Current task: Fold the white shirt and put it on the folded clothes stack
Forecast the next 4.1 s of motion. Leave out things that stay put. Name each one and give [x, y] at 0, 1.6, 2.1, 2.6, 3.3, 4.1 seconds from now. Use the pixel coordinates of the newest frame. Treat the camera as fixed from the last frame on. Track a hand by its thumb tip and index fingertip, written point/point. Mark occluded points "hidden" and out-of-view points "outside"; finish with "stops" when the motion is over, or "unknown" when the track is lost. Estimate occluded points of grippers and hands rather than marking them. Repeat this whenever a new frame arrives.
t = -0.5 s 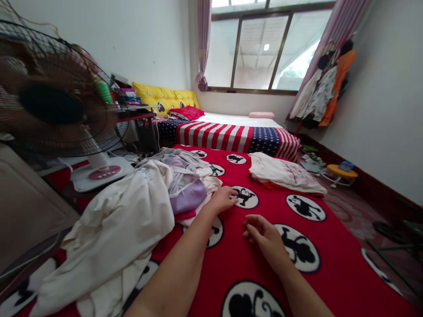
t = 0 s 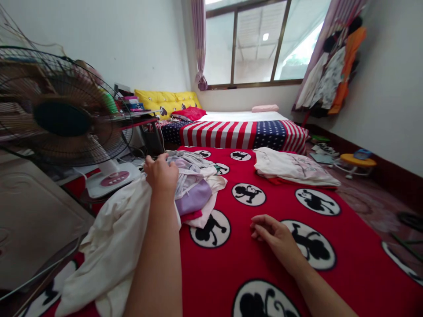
white shirt with blue print: [122, 220] [248, 199] [242, 202] [283, 229] [274, 221] [312, 221]
left hand: [173, 162]/[168, 154] [220, 154]/[218, 157] [208, 142]/[209, 148] [229, 156]/[227, 163] [250, 178]/[245, 179] [272, 207]/[265, 207]
right hand: [253, 224]/[252, 222] [302, 208]/[305, 207] [281, 218]/[288, 202] [386, 214]/[392, 216] [271, 231]/[280, 197] [347, 204]/[343, 198]

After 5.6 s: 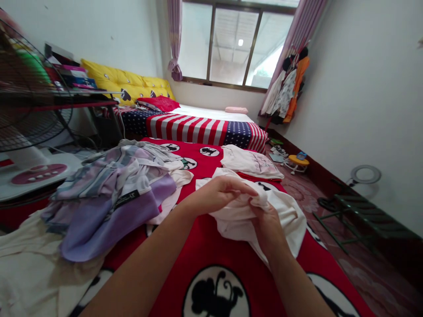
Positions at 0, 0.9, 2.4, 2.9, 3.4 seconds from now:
white shirt with blue print: [254, 211] [222, 206] [244, 184] [229, 181] [232, 182]
left hand: [241, 196]/[255, 196] [174, 142]/[178, 145] unknown
right hand: [248, 198]/[246, 190] [268, 190]/[267, 185] [299, 190]/[307, 180] [237, 211]/[230, 207] [273, 194]/[263, 184]

